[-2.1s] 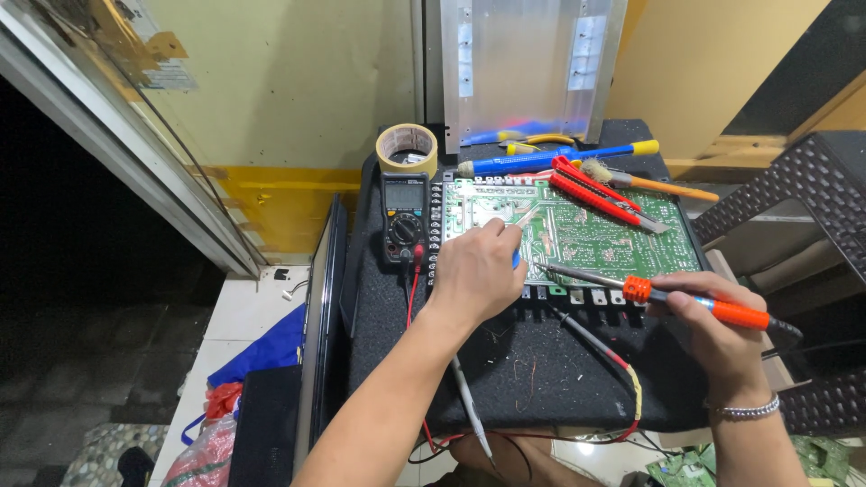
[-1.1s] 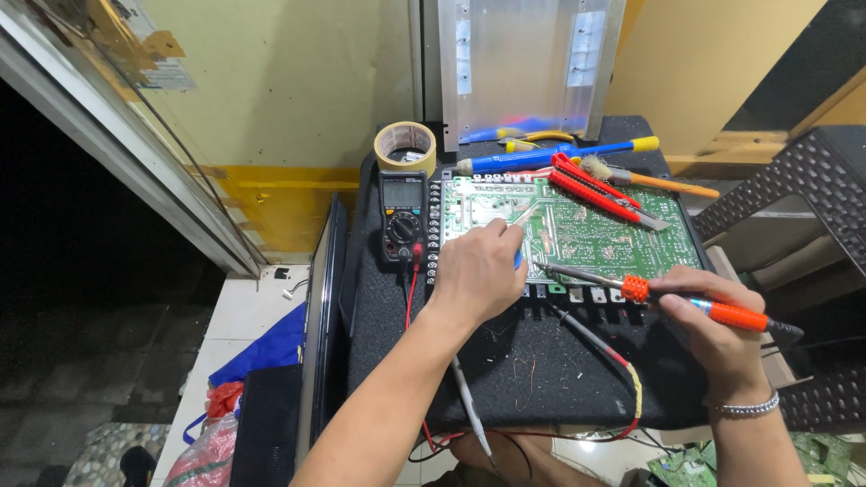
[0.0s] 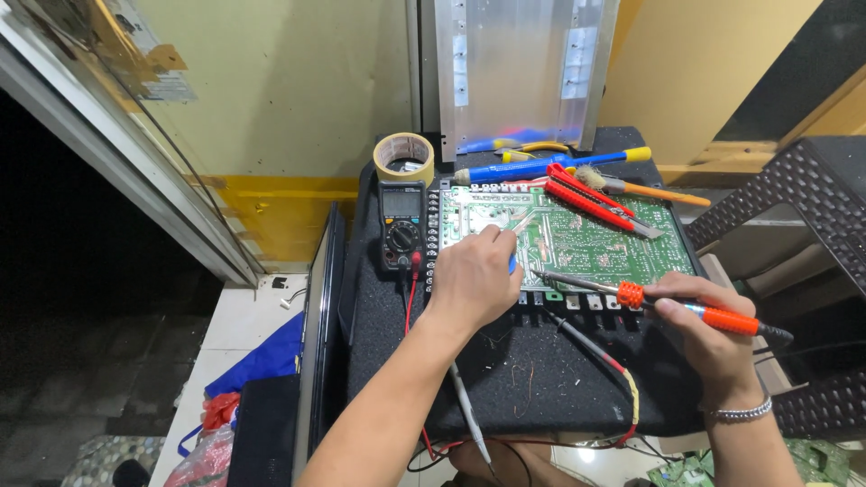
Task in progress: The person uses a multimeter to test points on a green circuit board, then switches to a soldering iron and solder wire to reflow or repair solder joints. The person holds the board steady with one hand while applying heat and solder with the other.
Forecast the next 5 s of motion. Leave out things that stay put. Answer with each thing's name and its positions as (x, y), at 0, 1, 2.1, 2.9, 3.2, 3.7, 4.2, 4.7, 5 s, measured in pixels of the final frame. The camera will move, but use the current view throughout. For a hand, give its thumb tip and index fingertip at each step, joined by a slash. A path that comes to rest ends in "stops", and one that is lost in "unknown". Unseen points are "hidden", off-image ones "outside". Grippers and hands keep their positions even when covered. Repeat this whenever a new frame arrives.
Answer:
orange-handled soldering iron: (656, 302) (652, 334) (637, 336) (636, 337) (638, 337) (639, 334) stops
right hand: (663, 312)/(655, 294) (666, 340)/(657, 318) (640, 339)/(633, 321) (638, 342)/(631, 322) (639, 341)/(632, 320) (642, 340)/(637, 319) (644, 342)/(639, 319) (644, 340)/(639, 316) (649, 335)/(644, 314)

